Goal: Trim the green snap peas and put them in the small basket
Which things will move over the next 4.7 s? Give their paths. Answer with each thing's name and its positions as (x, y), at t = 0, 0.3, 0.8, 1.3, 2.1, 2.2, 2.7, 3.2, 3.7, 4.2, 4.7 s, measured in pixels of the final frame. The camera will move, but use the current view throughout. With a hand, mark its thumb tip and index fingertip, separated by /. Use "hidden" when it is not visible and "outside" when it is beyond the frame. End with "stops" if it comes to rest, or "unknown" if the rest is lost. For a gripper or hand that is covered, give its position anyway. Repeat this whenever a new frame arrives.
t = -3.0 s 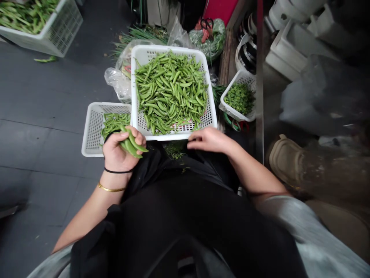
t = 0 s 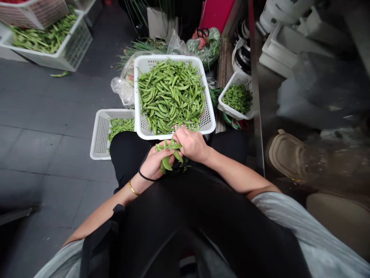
bunch of green snap peas: (167, 154) (151, 146) (168, 162) (89, 124) hidden hidden hidden hidden hidden hidden hidden
green snap pea pod: hidden (202, 137) (181, 162) (197, 152) (168, 146) (169, 148) (164, 169) (150, 143) (148, 132) (168, 131) (166, 130)
left hand: (176, 150)/(175, 147) (163, 141)/(157, 138) (172, 164)/(170, 162) (100, 116)/(99, 120) (162, 139)/(162, 142) (166, 142)/(167, 143) (173, 159)/(176, 164) (150, 133)/(152, 136) (159, 131)/(162, 135) (179, 133)/(180, 139) (178, 133)/(180, 139)
right hand: (175, 138)/(177, 141) (197, 134)/(193, 135) (176, 153)/(181, 154) (195, 154)/(192, 142) (177, 149)/(176, 150) (179, 155)/(180, 158) (188, 152)/(186, 147) (192, 159)/(194, 158) (185, 124)/(188, 122) (179, 132)/(179, 132) (182, 131)/(182, 131)

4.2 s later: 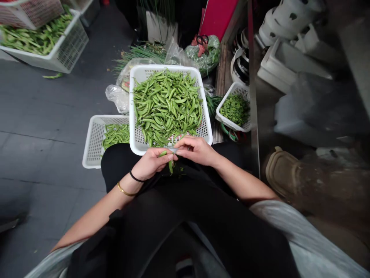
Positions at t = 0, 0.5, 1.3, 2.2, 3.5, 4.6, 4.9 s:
green snap pea pod: (163, 154) (161, 156) (147, 164) hidden hidden hidden hidden
bunch of green snap peas: hidden hidden hidden (150, 168) (157, 166) (162, 172) (162, 182)
left hand: (174, 156)/(175, 160) (174, 159)/(175, 163) (162, 162)/(163, 159) (150, 166)/(156, 166) (165, 162)/(166, 163) (172, 173)/(171, 180) (174, 190)/(175, 196)
right hand: (175, 154)/(175, 153) (178, 156)/(178, 155) (181, 167)/(180, 159) (187, 144)/(191, 144) (170, 175)/(175, 175) (173, 166)/(175, 174) (175, 187)/(178, 191)

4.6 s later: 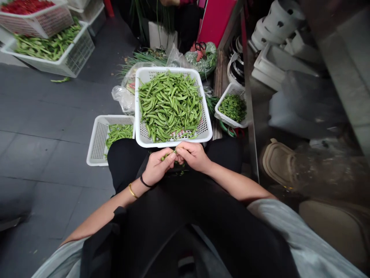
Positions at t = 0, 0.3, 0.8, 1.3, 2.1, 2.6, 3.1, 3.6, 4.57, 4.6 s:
bunch of green snap peas: (166, 156) (166, 166) (158, 150) (150, 154) (157, 156) (159, 163) (161, 162) (150, 154) (145, 152) (146, 151)
left hand: (176, 156)/(174, 164) (178, 172)/(178, 179) (160, 139)/(165, 143) (158, 147)/(158, 147) (158, 148)/(164, 150) (165, 156)/(171, 158) (165, 152)/(167, 156) (157, 154)/(158, 150) (153, 148)/(153, 150) (156, 148)/(155, 151)
right hand: (177, 150)/(178, 159) (178, 169)/(181, 174) (179, 148)/(178, 151) (181, 134)/(182, 130) (175, 160)/(174, 158) (171, 151)/(174, 154) (172, 151)/(177, 154) (171, 158)/(174, 159) (191, 142)/(189, 139) (190, 137)/(189, 136)

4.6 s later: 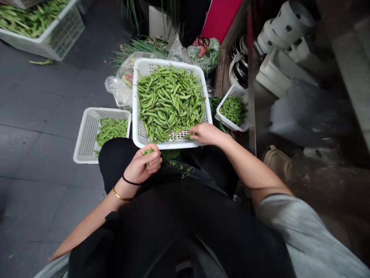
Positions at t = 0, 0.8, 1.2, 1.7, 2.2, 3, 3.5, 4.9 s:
bunch of green snap peas: (147, 156) (157, 157) (163, 164) (163, 172) (165, 175) (147, 158) (159, 159) (158, 161)
left hand: (158, 153)/(157, 156) (170, 155)/(169, 157) (175, 162)/(174, 163) (176, 169)/(176, 172) (178, 173)/(176, 176) (163, 154)/(161, 156) (169, 157)/(166, 157) (169, 159)/(166, 156)
right hand: (192, 140)/(191, 138) (171, 166)/(174, 162) (176, 180)/(177, 179) (185, 167)/(184, 159) (178, 168)/(180, 175) (192, 134)/(194, 132) (176, 168)/(179, 166) (178, 173)/(181, 174)

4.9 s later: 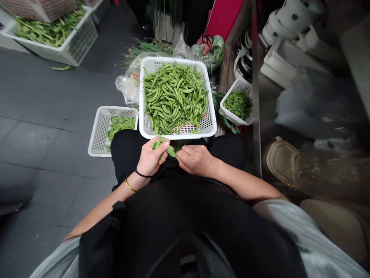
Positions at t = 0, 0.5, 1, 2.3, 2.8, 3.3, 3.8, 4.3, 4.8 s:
bunch of green snap peas: (161, 145) (162, 157) (168, 164) (151, 141) (154, 142) (162, 148) (154, 140) (154, 153) (143, 138)
left hand: (171, 143)/(168, 142) (172, 156)/(176, 153) (179, 172)/(176, 170) (156, 137)/(160, 132) (166, 139)/(165, 142) (173, 146)/(171, 148) (166, 141)/(163, 143) (168, 152)/(169, 146) (149, 130)/(149, 132)
right hand: (179, 157)/(183, 159) (206, 134)/(205, 142) (179, 163)/(185, 165) (198, 137)/(206, 140) (196, 126)/(199, 125) (177, 140)/(178, 140) (194, 129)/(193, 134) (182, 157)/(185, 158) (195, 153)/(192, 154)

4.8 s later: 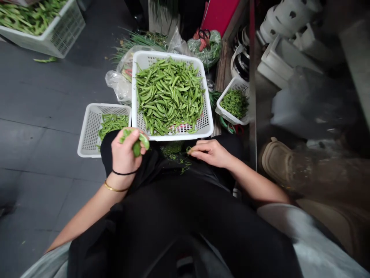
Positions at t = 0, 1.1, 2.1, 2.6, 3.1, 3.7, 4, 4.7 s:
bunch of green snap peas: (135, 143) (147, 154) (158, 146) (155, 151) (157, 153) (159, 161) (164, 166) (158, 151)
left hand: (141, 134)/(142, 136) (161, 150)/(156, 152) (173, 149)/(168, 144) (167, 146)/(160, 147) (170, 149)/(161, 150) (171, 162)/(171, 161) (174, 172)/(175, 167) (174, 152)/(171, 148)
right hand: (191, 157)/(188, 157) (188, 131)/(185, 126) (171, 152)/(172, 149) (173, 154)/(175, 150) (171, 154)/(171, 156) (178, 159)/(178, 151) (175, 162)/(178, 166) (189, 128)/(178, 121)

